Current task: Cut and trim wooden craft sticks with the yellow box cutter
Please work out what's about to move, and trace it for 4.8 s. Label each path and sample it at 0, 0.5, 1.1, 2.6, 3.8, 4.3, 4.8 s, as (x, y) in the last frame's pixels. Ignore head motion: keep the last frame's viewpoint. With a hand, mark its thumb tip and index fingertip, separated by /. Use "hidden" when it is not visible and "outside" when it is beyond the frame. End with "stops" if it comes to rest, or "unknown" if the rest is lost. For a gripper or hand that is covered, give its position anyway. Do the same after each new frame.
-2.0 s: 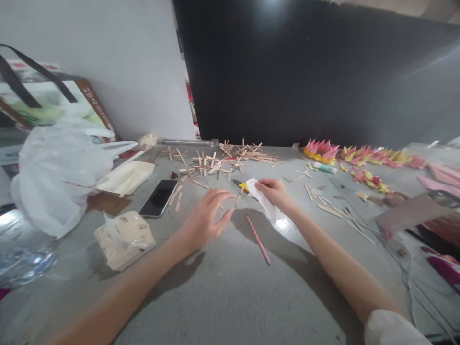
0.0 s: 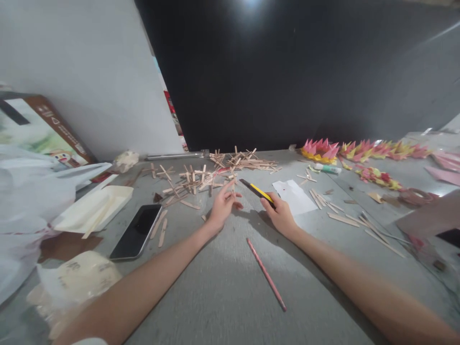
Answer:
white paper tissue: (295, 197) (295, 197) (295, 197) (313, 198) (318, 199) stops
yellow box cutter: (259, 193) (266, 198) (265, 188) (290, 177) (245, 192) (246, 194) (248, 194)
left hand: (236, 191)/(233, 179) (234, 187)/(229, 173) (246, 193)/(234, 176) stops
right hand: (262, 200)/(261, 200) (264, 198)/(266, 208) (263, 206)/(254, 195) (295, 180)/(293, 186) (262, 207)/(254, 195) stops

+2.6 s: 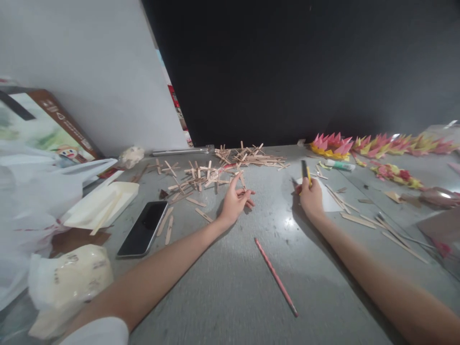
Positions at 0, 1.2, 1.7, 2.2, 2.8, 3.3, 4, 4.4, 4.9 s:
yellow box cutter: (306, 174) (266, 197) (266, 198) (268, 198) (269, 198) stops
left hand: (253, 189)/(239, 173) (254, 190)/(241, 174) (254, 191)/(246, 178) (255, 191)/(248, 178) (256, 193)/(249, 180) (254, 193)/(250, 184) stops
right hand: (305, 176)/(302, 182) (270, 204)/(261, 192) (271, 205)/(262, 192) (271, 204)/(262, 193) (273, 204)/(264, 194) (273, 200)/(264, 194) (275, 195)/(265, 192) stops

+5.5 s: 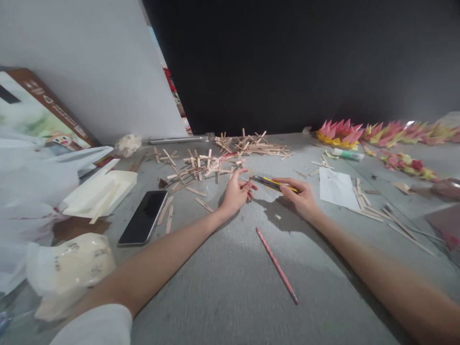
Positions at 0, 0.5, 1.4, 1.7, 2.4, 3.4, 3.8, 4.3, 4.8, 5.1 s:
yellow box cutter: (276, 185) (280, 179) (285, 170) (281, 173) (271, 179) (269, 188) (268, 189) stops
wooden craft stick cross: (249, 176) (248, 174) (251, 182) (259, 189) (264, 196) (245, 174) (244, 172) (245, 173) stops
left hand: (253, 181)/(248, 172) (254, 178)/(243, 161) (258, 181)/(247, 161) (267, 192)/(262, 175) (271, 206)/(272, 187) (256, 180)/(244, 163) (256, 180)/(240, 160) (253, 183)/(250, 170) (252, 186)/(253, 173) (253, 187)/(253, 173)
right hand: (280, 186)/(273, 182) (288, 177)/(279, 174) (282, 185)/(273, 178) (273, 194)/(271, 191) (269, 197)/(266, 198) (273, 198)/(264, 183) stops

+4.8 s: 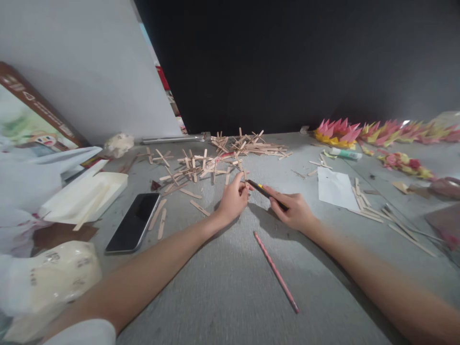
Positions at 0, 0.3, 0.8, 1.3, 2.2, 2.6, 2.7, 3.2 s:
white paper tissue: (336, 189) (336, 189) (336, 189) (336, 189) (336, 189) (336, 189) (336, 189) (327, 180)
yellow box cutter: (267, 194) (268, 194) (268, 194) (268, 194) (272, 189) (274, 183) (267, 188) (266, 192)
left hand: (249, 188)/(250, 174) (250, 188)/(251, 174) (252, 188)/(251, 174) (251, 188)/(248, 169) (249, 186)/(251, 168) (246, 178)/(240, 163) (249, 180)/(243, 164) (259, 187)/(251, 167)
right hand: (273, 201)/(263, 187) (273, 201)/(262, 188) (272, 201)/(262, 188) (272, 201)/(262, 188) (276, 194)/(266, 185) (274, 188)/(270, 180) (272, 188)/(270, 184) (330, 185)/(335, 186)

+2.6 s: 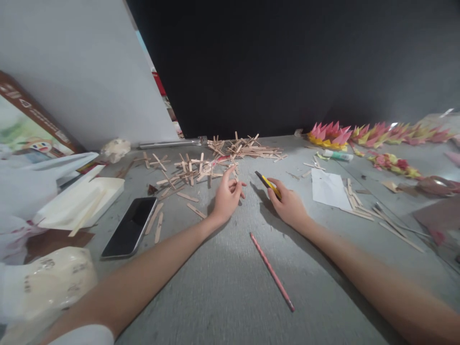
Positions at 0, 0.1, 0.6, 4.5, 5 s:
white paper tissue: (330, 190) (330, 190) (320, 181) (77, 263) hidden
yellow box cutter: (269, 185) (263, 190) (261, 194) stops
wooden craft stick cross: (237, 178) (238, 178) (243, 182) (247, 184) (247, 186)
left hand: (242, 181)/(236, 166) (245, 182)/(239, 167) (254, 189)/(246, 170) (254, 197)/(248, 173) (253, 197)/(248, 172)
right hand: (269, 190)/(266, 183) (268, 190)/(265, 186) (323, 185)/(328, 187) (105, 272)/(113, 249) unknown

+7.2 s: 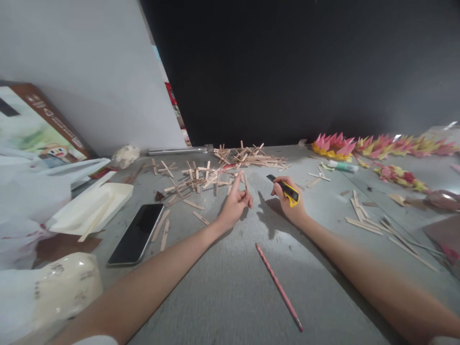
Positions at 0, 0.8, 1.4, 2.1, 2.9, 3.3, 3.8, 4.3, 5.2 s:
yellow box cutter: (285, 190) (284, 190) (284, 190) (288, 186) (294, 181) (298, 179) (297, 187) (293, 190) (289, 191)
wooden craft stick cross: (245, 184) (248, 184) (247, 185) (261, 202) (261, 206) (262, 209) (268, 213) stops
left hand: (254, 194)/(245, 173) (254, 188)/(259, 184) (254, 188)/(255, 183) (255, 205)/(259, 195) (257, 210)/(264, 199) (264, 216)/(266, 196) (269, 221)/(272, 199) (270, 222)/(274, 200) (270, 220)/(273, 207)
right hand: (275, 184)/(275, 183) (273, 185)/(272, 186) (272, 185)/(272, 186) (279, 181)/(284, 178) (287, 174)/(284, 182) (290, 173)/(288, 175) (285, 175)/(294, 193) (280, 184)/(290, 197) (273, 186)/(285, 201)

